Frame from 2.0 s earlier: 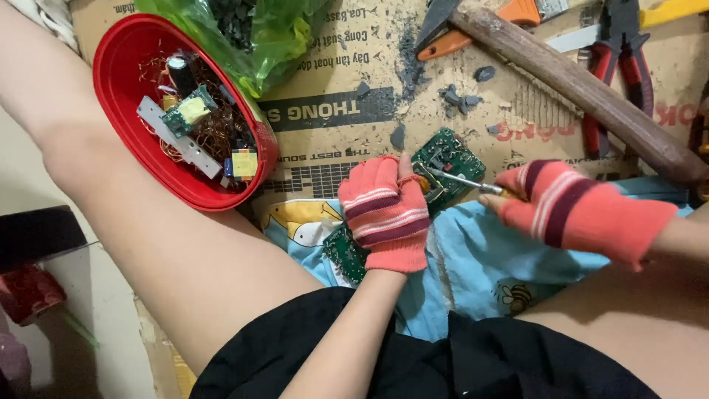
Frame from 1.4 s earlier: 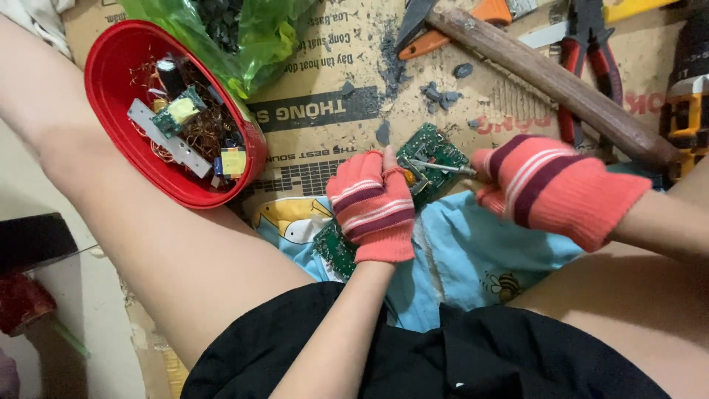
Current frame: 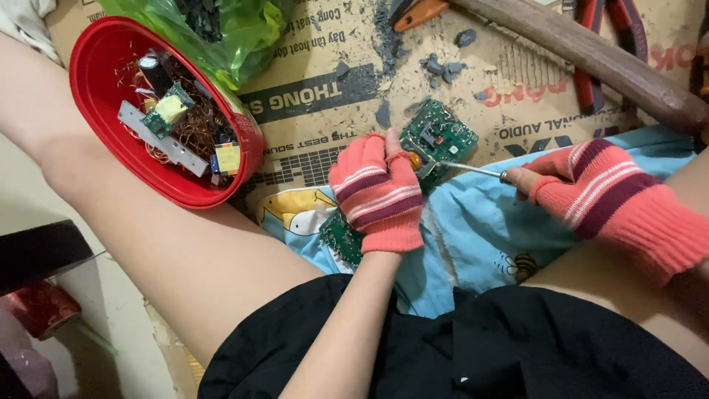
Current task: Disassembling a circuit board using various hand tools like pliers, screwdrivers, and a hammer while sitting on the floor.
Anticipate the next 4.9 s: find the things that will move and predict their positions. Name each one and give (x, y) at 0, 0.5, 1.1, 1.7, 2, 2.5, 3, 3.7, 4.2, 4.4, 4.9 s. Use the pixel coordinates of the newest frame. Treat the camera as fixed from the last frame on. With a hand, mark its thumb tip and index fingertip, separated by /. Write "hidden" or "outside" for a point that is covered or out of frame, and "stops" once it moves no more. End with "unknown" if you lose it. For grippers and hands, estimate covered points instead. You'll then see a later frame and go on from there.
green circuit board: (401, 181) (407, 182) (403, 164) (424, 90) (401, 37) (439, 43) (438, 57) (429, 140) (455, 166) (477, 154) (436, 205)
red and black pliers: (607, 17) (607, 17) outside hidden (600, 250) (609, 247) (619, 226) (700, 86) outside outside outside
left hand: (391, 134)/(392, 146) (404, 133)/(398, 132) (446, 139)/(391, 132) (447, 137)/(396, 69) (431, 68)/(359, 1) (457, 117)/(399, 46) (432, 134)/(402, 53) (438, 45)/(442, 45) (436, 63)/(433, 93) (449, 78)/(455, 93) (475, 146)/(488, 136)
right hand: (519, 185)/(525, 201) (551, 67)/(545, 67) (624, 5)/outside outside (561, 165)/(540, 187) (556, 185)/(554, 196) (565, 181)/(577, 163) (689, 77)/outside (689, 97)/outside (697, 85)/outside (670, 40)/(705, 25)

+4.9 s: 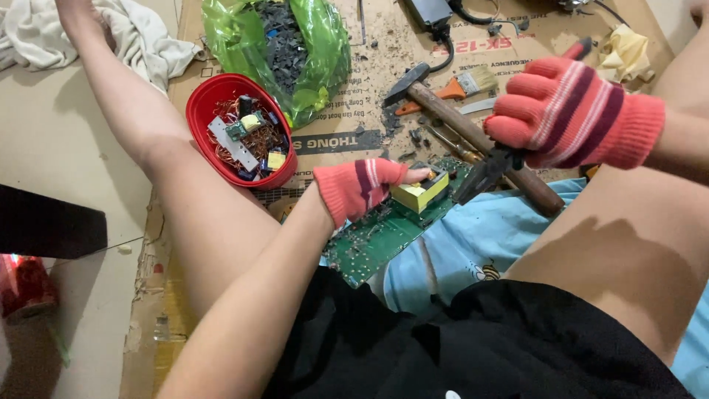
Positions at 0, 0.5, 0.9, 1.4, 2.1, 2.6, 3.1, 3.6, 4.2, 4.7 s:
green circuit board: (399, 219) (415, 108) (413, 157) (402, 140) (397, 138) (369, 133) (381, 132) (386, 147) (373, 155) (366, 150)
red and black pliers: (504, 157) (488, 144) (491, 125) (475, 133) (486, 148) (502, 141) (520, 135) (515, 132) (509, 129) (556, 65)
left hand: (420, 178)/(429, 180) (427, 131)/(410, 103) (408, 122)/(404, 124) (408, 112)/(395, 112) (407, 126)/(382, 102) (370, 113)/(362, 108) (388, 127)/(373, 104) (395, 135)/(373, 111) (367, 124)/(354, 124) (354, 119)/(328, 116)
right hand: (493, 132)/(499, 124) (488, 175)/(485, 184) (492, 133)/(510, 112) (473, 161)/(471, 151) (491, 171)/(479, 163) (451, 102)/(462, 96) (428, 134)/(417, 135) (466, 128)/(466, 130) (503, 141)/(507, 149) (571, 62)/(579, 89)

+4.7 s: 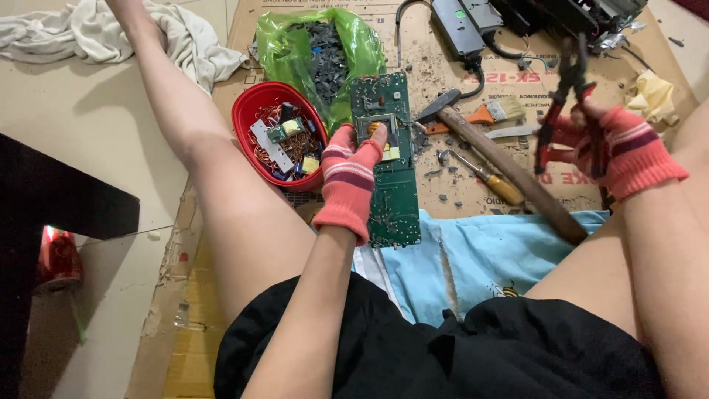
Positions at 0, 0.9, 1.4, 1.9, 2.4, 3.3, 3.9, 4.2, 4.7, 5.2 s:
green circuit board: (387, 161) (401, 162) (383, 163) (385, 161) (387, 162) (390, 160) (396, 160) (406, 150) (405, 183) (385, 194)
red and black pliers: (572, 98) (476, 173) (461, 174) (449, 192) (457, 206) (465, 202) (462, 213) (471, 196) (506, 147) (488, 159)
left hand: (380, 130)/(353, 125) (399, 125)/(371, 130) (382, 127)/(356, 133) (389, 138)/(380, 124) (387, 161)/(379, 126) (394, 163)/(379, 126) (403, 167)/(387, 129) (410, 164)/(393, 121) (410, 155)/(386, 146) (404, 168)/(374, 158)
right hand: (585, 96)/(591, 122) (482, 176)/(508, 202) (474, 198)/(498, 213) (473, 227)/(498, 234) (497, 231)/(522, 241) (498, 220)/(520, 238) (465, 251)/(467, 248) (486, 229)/(468, 195) (502, 167)/(517, 149) (497, 214)/(486, 188)

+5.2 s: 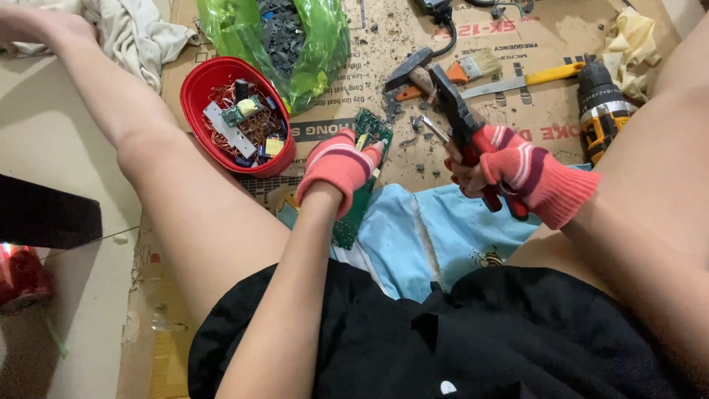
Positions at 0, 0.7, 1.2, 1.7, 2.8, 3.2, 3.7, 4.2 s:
green circuit board: (360, 177) (404, 196) (404, 196) (404, 196) (404, 196) (404, 196) (404, 196) (400, 191)
red and black pliers: (468, 131) (469, 141) (462, 142) (449, 158) (464, 148) (482, 130) (536, 129) (533, 125)
left hand: (381, 145)/(349, 136) (412, 166)/(373, 134) (433, 109)/(427, 124) (414, 134)/(418, 127) (344, 126)/(339, 119) (319, 133)/(301, 122) (344, 151)/(306, 131) (422, 183)/(407, 153)
right hand: (481, 189)/(467, 162) (480, 198)/(470, 173) (470, 204)/(450, 172) (466, 197)/(458, 187) (473, 180)/(448, 161) (485, 171)/(469, 130) (527, 153)/(514, 133) (522, 158)/(499, 138)

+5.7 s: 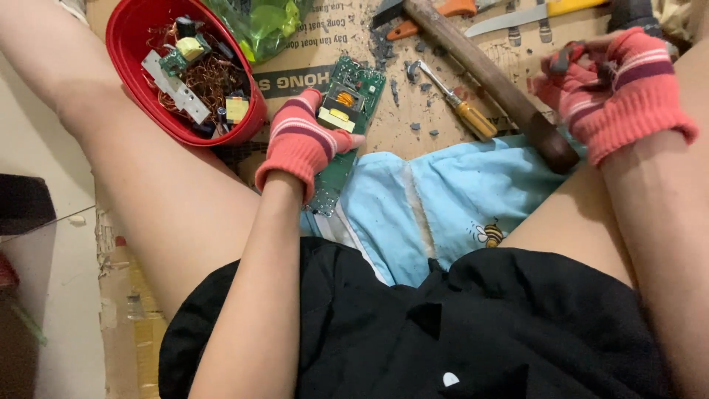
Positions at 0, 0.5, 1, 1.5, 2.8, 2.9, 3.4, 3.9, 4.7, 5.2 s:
green circuit board: (342, 133) (355, 99) (415, 122) (405, 130) (362, 150) (359, 148) (352, 143) (350, 137) (330, 138) (330, 141)
yellow-handled screwdriver: (455, 102) (455, 102) (455, 102) hidden (417, 145) (416, 146) (375, 153) (377, 150) (348, 178) (350, 179)
red and black pliers: (576, 64) (539, 2) stops
left hand: (355, 146)/(328, 113) (360, 95)/(349, 63) (390, 151)/(405, 81) (415, 148)/(405, 90) (354, 92)/(320, 110) (355, 100)/(310, 102) (348, 97)/(320, 86) (345, 52)/(349, 39) (323, 107)/(344, 63) (326, 106)/(346, 61)
right hand: (588, 44)/(588, 47) (530, 30)/(507, 18) (514, 12)/(492, 72) (493, 43)/(465, 98) (425, 147)/(424, 152) (425, 149)/(424, 156) (384, 156)/(393, 183) (379, 149)/(379, 176) (352, 179)/(353, 196) (348, 179)/(352, 194)

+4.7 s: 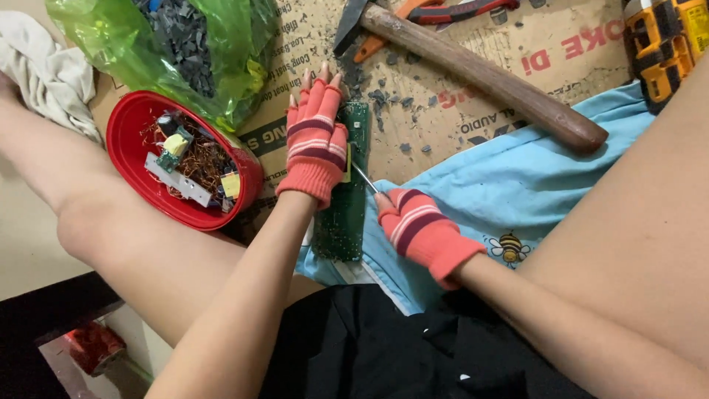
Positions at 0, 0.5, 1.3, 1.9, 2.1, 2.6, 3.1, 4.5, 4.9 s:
yellow-handled screwdriver: (378, 194) (380, 194) (397, 179) (389, 185) (391, 185) (401, 183) (394, 187) (397, 181) (387, 182)
left hand: (332, 131)/(341, 77) (335, 128)/(343, 72) (350, 132)/(353, 79) (341, 129)/(352, 78) (342, 127)/(346, 70) (337, 111)/(342, 66) (332, 125)/(340, 69) (338, 120)/(346, 74) (336, 121)/(342, 72)
right hand: (381, 200)/(386, 215) (376, 201)/(385, 213) (391, 182)/(402, 188) (383, 193)/(399, 216) (387, 191)/(405, 220) (405, 191)/(419, 223) (398, 197)/(409, 228) (397, 192)/(412, 218) (381, 192)/(399, 216)

